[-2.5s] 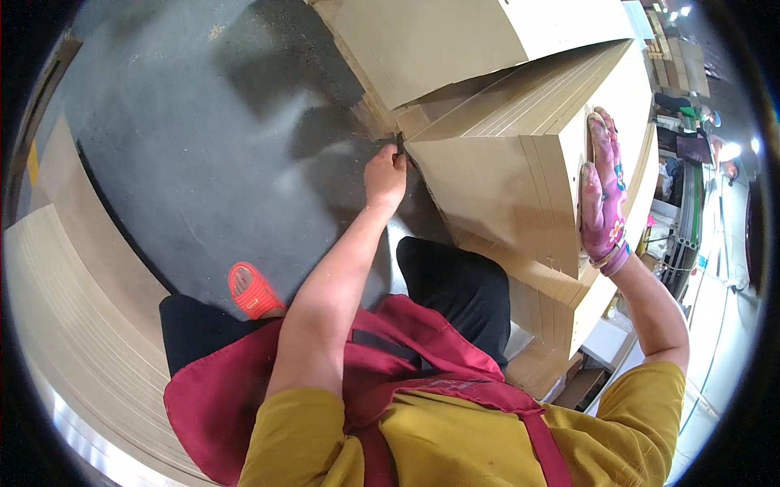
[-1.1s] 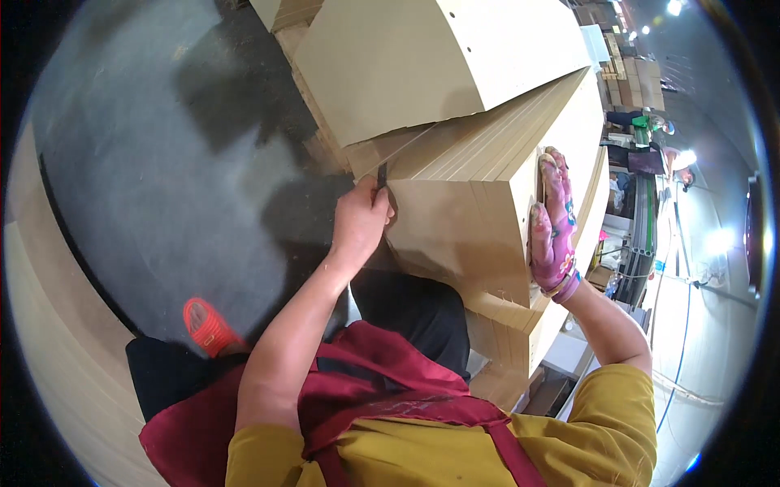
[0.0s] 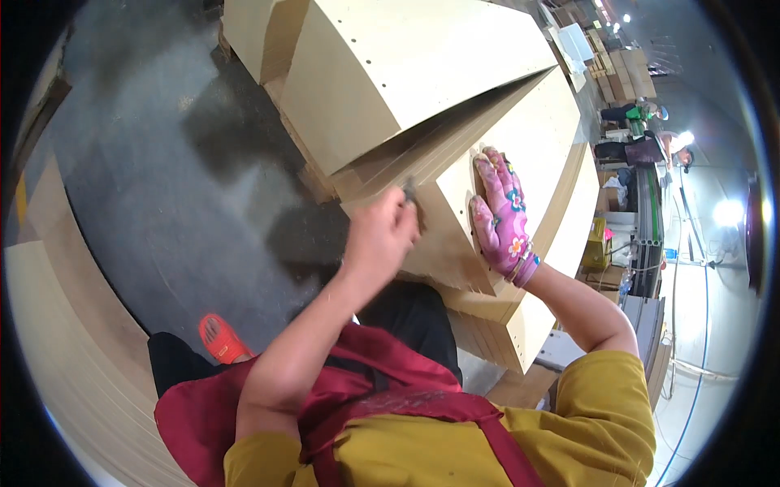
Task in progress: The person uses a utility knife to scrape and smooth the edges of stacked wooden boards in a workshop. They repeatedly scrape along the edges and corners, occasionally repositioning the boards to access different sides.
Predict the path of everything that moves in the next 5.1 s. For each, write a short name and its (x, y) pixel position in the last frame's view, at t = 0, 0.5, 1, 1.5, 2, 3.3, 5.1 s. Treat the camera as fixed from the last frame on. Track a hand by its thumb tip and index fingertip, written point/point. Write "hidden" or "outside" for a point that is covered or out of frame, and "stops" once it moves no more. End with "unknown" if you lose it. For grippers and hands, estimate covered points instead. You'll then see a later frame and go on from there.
flat metal utility knife blade: (411, 197) (430, 194) (435, 185) (418, 188) (382, 193) (350, 199) (374, 212)
left hand: (412, 206)/(406, 219) (434, 205)/(427, 216) (440, 196)/(432, 210) (422, 196)/(419, 212) (386, 200)/(384, 213) (352, 208)/(353, 219) (373, 218)/(373, 227)

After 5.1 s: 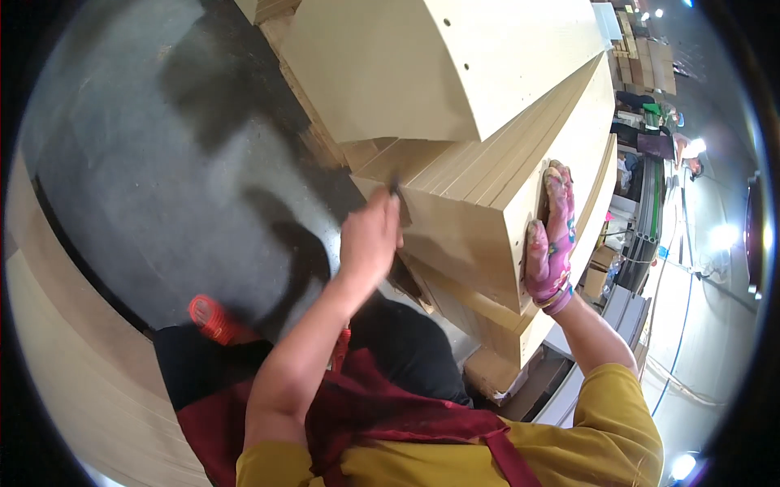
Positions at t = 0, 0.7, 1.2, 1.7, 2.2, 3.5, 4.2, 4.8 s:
flat metal utility knife blade: (394, 192) (429, 210) (463, 211) (420, 267) (378, 344) (171, 291) (67, 100) (63, 100)
left hand: (392, 201)/(391, 210) (429, 229)/(419, 240) (464, 227)/(454, 242) (425, 270)/(428, 280) (378, 341)/(364, 341) (446, 95)/(473, 121) (427, 116)/(430, 116) (421, 119)/(425, 109)
right hand: (536, 223)/(551, 175) (551, 160)/(564, 133) (549, 168)/(562, 137) (544, 169)/(559, 139) (535, 165)/(549, 136) (143, 325)/(132, 307) (55, 104)/(51, 109) (51, 101)/(46, 100)

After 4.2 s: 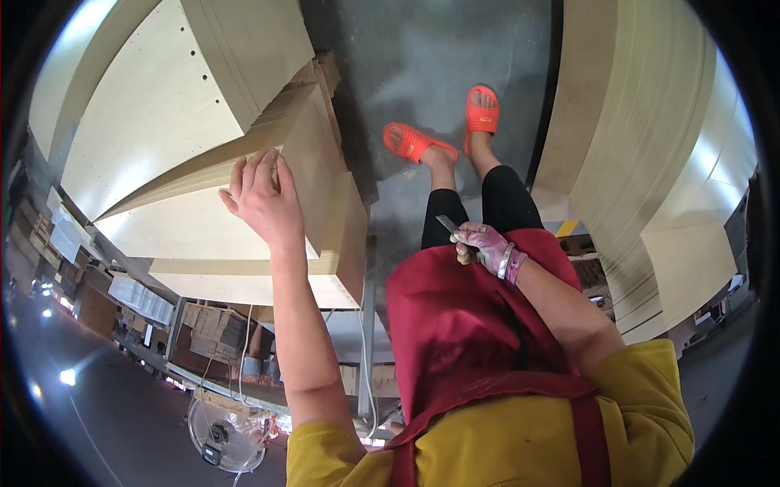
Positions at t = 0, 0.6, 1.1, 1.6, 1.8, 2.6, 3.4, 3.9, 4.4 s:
flat metal utility knife blade: (451, 228) (455, 229) (456, 221) (315, 131) (327, 124) (286, 138) (278, 166) hidden hidden
left hand: (280, 160)/(273, 154) (279, 153)/(273, 153) (245, 181)/(232, 158) (246, 198)/(230, 170) (218, 270)/(204, 256) (275, 255)/(290, 241) (277, 258)/(294, 242) (277, 256)/(292, 231) (271, 262)/(289, 241)
right hand: (457, 233)/(459, 235) (459, 236)/(460, 240) (456, 228)/(458, 231) (315, 144)/(311, 146) (326, 138)/(324, 145) (287, 154)/(273, 152) (291, 174)/(270, 165) (293, 160)/(275, 149) (298, 151)/(289, 139)

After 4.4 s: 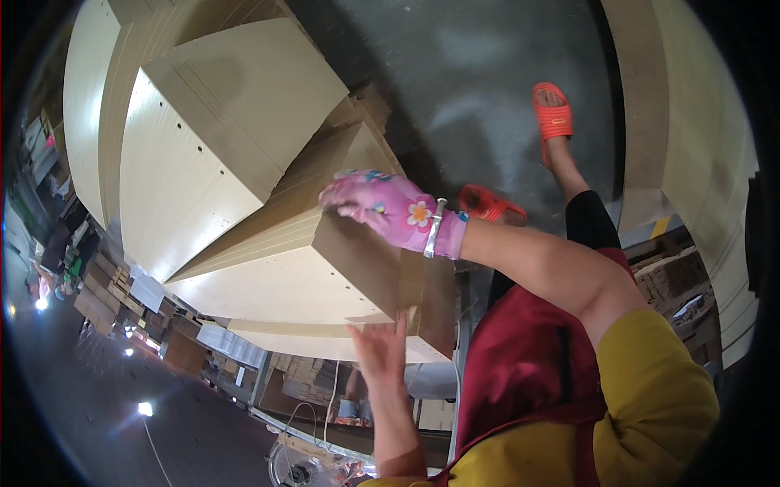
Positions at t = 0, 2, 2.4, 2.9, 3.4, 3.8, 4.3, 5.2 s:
flat metal utility knife blade: hidden (363, 127) (359, 127) (331, 170) (323, 195) (315, 219) (305, 256) (357, 141)
left hand: (343, 324)/(363, 300) (299, 295)/(248, 267) (300, 292)/(245, 266) (299, 289)/(244, 262) (301, 285)/(248, 259) (289, 277)/(246, 258) (300, 287)/(248, 260) (299, 287)/(244, 261)
right hand: (345, 205)/(332, 193) (368, 135)/(369, 148) (362, 144)/(369, 155) (351, 173)/(355, 181) (341, 222)/(344, 220) (322, 273)/(329, 256) (331, 265)/(333, 251) (361, 158)/(363, 164)

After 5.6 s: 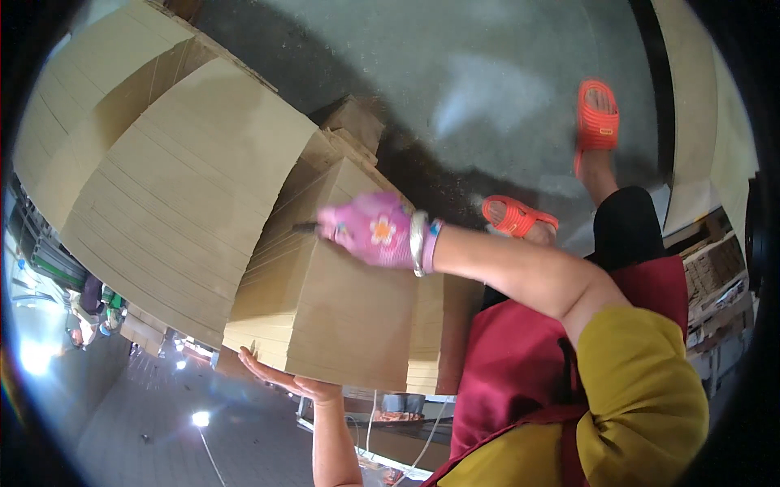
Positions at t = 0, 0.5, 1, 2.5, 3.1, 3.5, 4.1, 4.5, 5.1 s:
flat metal utility knife blade: (308, 228) (345, 156) (351, 151) (309, 266) (312, 271) (314, 276) (315, 234) (350, 155) (353, 135)
right hand: (337, 208)/(341, 208) (361, 171)/(361, 171) (362, 154)/(369, 156) (337, 260)/(343, 253) (328, 354)/(324, 331) (334, 311)/(334, 296) (329, 255)/(335, 255) (359, 159)/(368, 163) (367, 137)/(370, 136)

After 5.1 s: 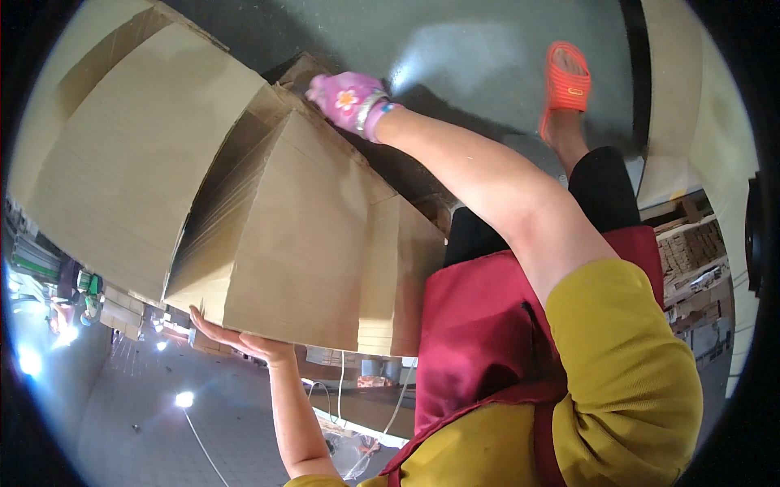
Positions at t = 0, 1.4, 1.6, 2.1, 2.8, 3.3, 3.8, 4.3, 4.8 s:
flat metal utility knife blade: (307, 95) (620, 277) (624, 272) (616, 274) (603, 279) (533, 363) (399, 175) (378, 165) (367, 159)
left hand: (244, 335)/(195, 310) (505, 282)/(519, 275) (442, 239)/(448, 215) (352, 292)/(337, 258) (603, 337)/(618, 321) (555, 353)/(568, 349) (410, 179)/(405, 161) (375, 160)/(373, 149) (369, 157)/(373, 151)
right hand: (320, 97)/(325, 96) (634, 291)/(629, 280) (639, 286)/(634, 275) (634, 294)/(622, 274) (621, 299)/(607, 273) (563, 385)/(516, 361) (310, 322)/(309, 318) (320, 344)/(314, 327) (319, 341)/(311, 325)

